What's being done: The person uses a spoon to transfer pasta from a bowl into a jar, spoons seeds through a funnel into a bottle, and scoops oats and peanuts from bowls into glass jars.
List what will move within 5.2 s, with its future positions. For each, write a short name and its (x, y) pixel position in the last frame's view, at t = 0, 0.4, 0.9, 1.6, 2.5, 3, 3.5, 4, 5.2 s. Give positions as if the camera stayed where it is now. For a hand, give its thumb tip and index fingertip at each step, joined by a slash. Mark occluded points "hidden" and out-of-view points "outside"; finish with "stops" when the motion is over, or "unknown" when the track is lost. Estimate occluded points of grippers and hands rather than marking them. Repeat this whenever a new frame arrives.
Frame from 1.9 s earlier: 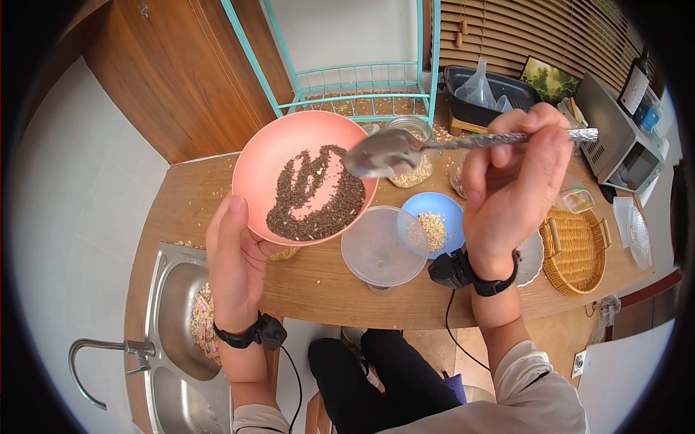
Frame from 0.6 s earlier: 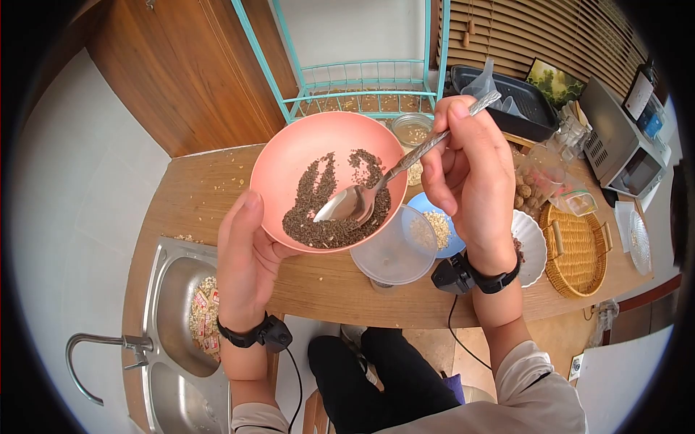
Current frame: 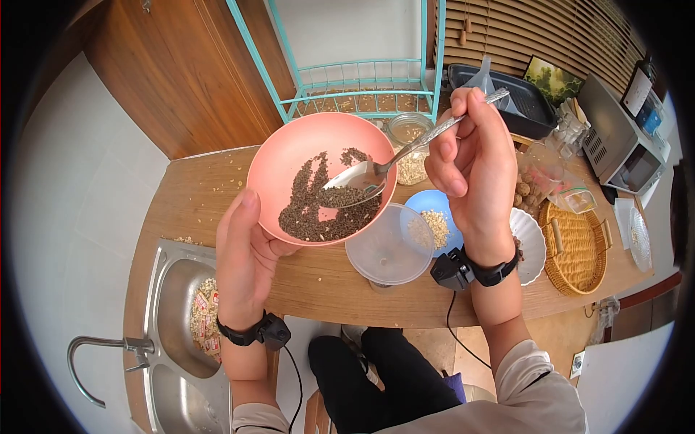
pink bowl: (321, 179) (318, 175) (307, 172) (308, 173) (325, 183) (329, 184) (326, 181) (324, 179) (313, 175)
metal spoon: (410, 149) (440, 155) (454, 168) (465, 171) (423, 134) (385, 156) (380, 165) (400, 147) (464, 186)
left hand: (244, 191)/(278, 180) (241, 189)/(276, 179) (233, 188)/(269, 176) (232, 192)/(263, 174) (243, 196)/(275, 176) (245, 196)/(278, 178) unknown
right hand: (480, 92)/(460, 111) (511, 96)/(488, 116) (514, 94)/(495, 122) (509, 114)/(478, 148) (491, 125)/(456, 120) (447, 110)/(419, 131) (442, 109)/(416, 132) (478, 93)/(455, 112) (515, 140)/(475, 168)

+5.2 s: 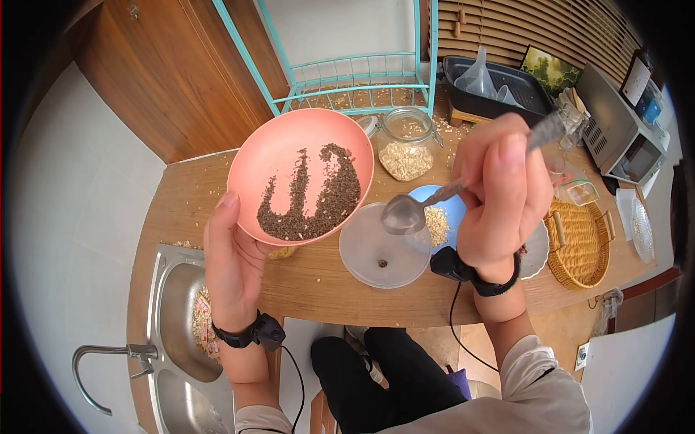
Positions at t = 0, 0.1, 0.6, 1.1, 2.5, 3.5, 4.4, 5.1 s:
pink bowl: (301, 177) (301, 176) (305, 176) (308, 179) (314, 182) (292, 169) (295, 172) (300, 177)
metal spoon: (456, 186) (456, 198) (470, 147) (435, 152) (402, 147) (430, 163) (464, 187) (418, 132)
right hand: (512, 133)/(469, 165) (505, 162)/(468, 178) (594, 137)/(535, 118) (514, 154)/(455, 138) (469, 75)/(439, 107) (465, 76)/(451, 113) (559, 141)/(492, 159) (531, 97)/(472, 96)

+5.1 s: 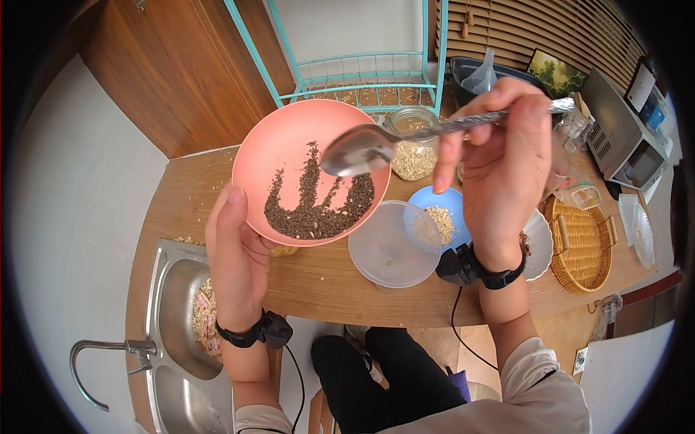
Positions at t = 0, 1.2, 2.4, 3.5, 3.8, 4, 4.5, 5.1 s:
pink bowl: (311, 173) (316, 173) (296, 165) (301, 169) (306, 173) (311, 174) (316, 175) (324, 174)
metal spoon: (434, 130) (386, 150) (440, 160) (490, 192) (467, 151) (424, 127) (395, 141) (390, 139)
left hand: (230, 187)/(263, 169) (234, 190)/(265, 169) (222, 186)/(251, 166) (220, 190)/(253, 168) (229, 189)/(259, 167) (229, 192)/(258, 169) (236, 192)/(261, 167) (247, 195)/(265, 168)
right hand: (546, 100)/(488, 96) (449, 81)/(418, 116) (484, 73)/(460, 110) (596, 140)/(532, 154) (601, 128)/(534, 112) (532, 113)/(471, 92) (484, 109)/(423, 115) (469, 140)/(406, 129)

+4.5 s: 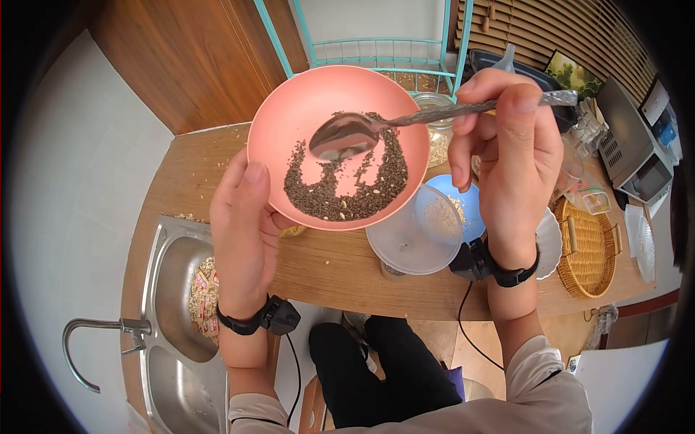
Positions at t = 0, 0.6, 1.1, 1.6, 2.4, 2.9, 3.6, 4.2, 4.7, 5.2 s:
pink bowl: (338, 148) (347, 147) (353, 145) (358, 143) (367, 130) (372, 129) hidden hidden (374, 133) (372, 132)
metal spoon: (432, 115) (432, 110) (430, 109) (458, 90) (509, 98) (526, 125) (518, 158) (518, 163) (522, 169) (526, 169)
left hand: (248, 159)/(276, 137) (261, 163)/(280, 138) (270, 163)/(287, 136) (275, 162)/(288, 137) (305, 180)/(313, 151) (320, 176)/(319, 151) unknown
right hand: (529, 91)/(461, 92) (520, 117)/(445, 104) (512, 114)/(438, 109) (529, 105)/(468, 99) (599, 130)/(535, 116) (614, 132)/(546, 138) (632, 157)/(557, 159) (639, 155)/(567, 160) (647, 162)/(576, 165) (651, 168)/(583, 169)

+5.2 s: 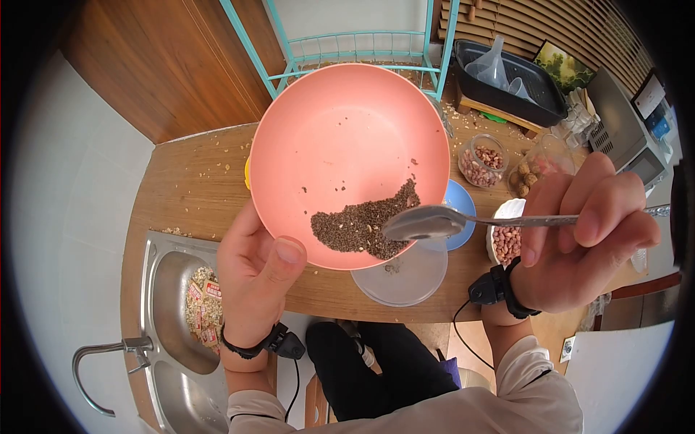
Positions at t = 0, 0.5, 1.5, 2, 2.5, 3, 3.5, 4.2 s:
metal spoon: (517, 221) (500, 213) (512, 234) (503, 196) (499, 210) (502, 217) (503, 222) (505, 200)
right hand: (652, 236)/(579, 229) (634, 230)/(546, 213) (650, 235)/(574, 244) (634, 226)/(546, 198) (634, 213)/(546, 206) (638, 220)/(556, 215) (638, 233)/(601, 218) (644, 227)/(565, 210)

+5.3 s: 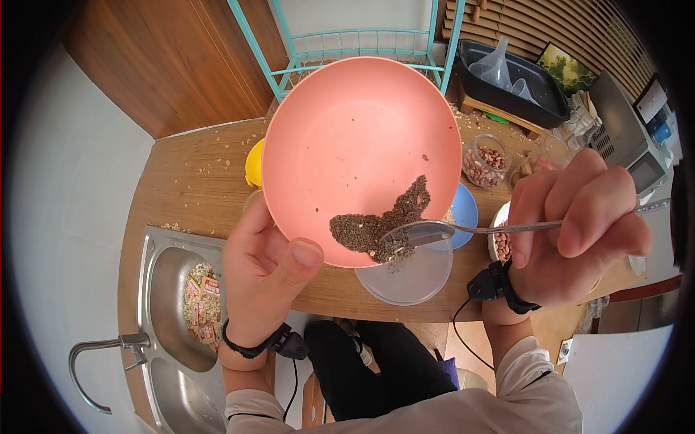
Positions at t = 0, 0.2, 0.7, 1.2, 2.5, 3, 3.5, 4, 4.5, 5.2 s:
metal spoon: (513, 228) (516, 231) (520, 190) (518, 214) (517, 215) (522, 233) (509, 208) (515, 235) (521, 218) (520, 220)
right hand: (650, 244)/(567, 251) (651, 247)/(575, 248) (634, 262)/(563, 204) (642, 249)/(570, 225) (634, 239)/(552, 223) (651, 245)/(575, 250) (635, 239)/(548, 213) (648, 257)/(559, 254) (655, 248)/(579, 233) (641, 233)/(576, 225)

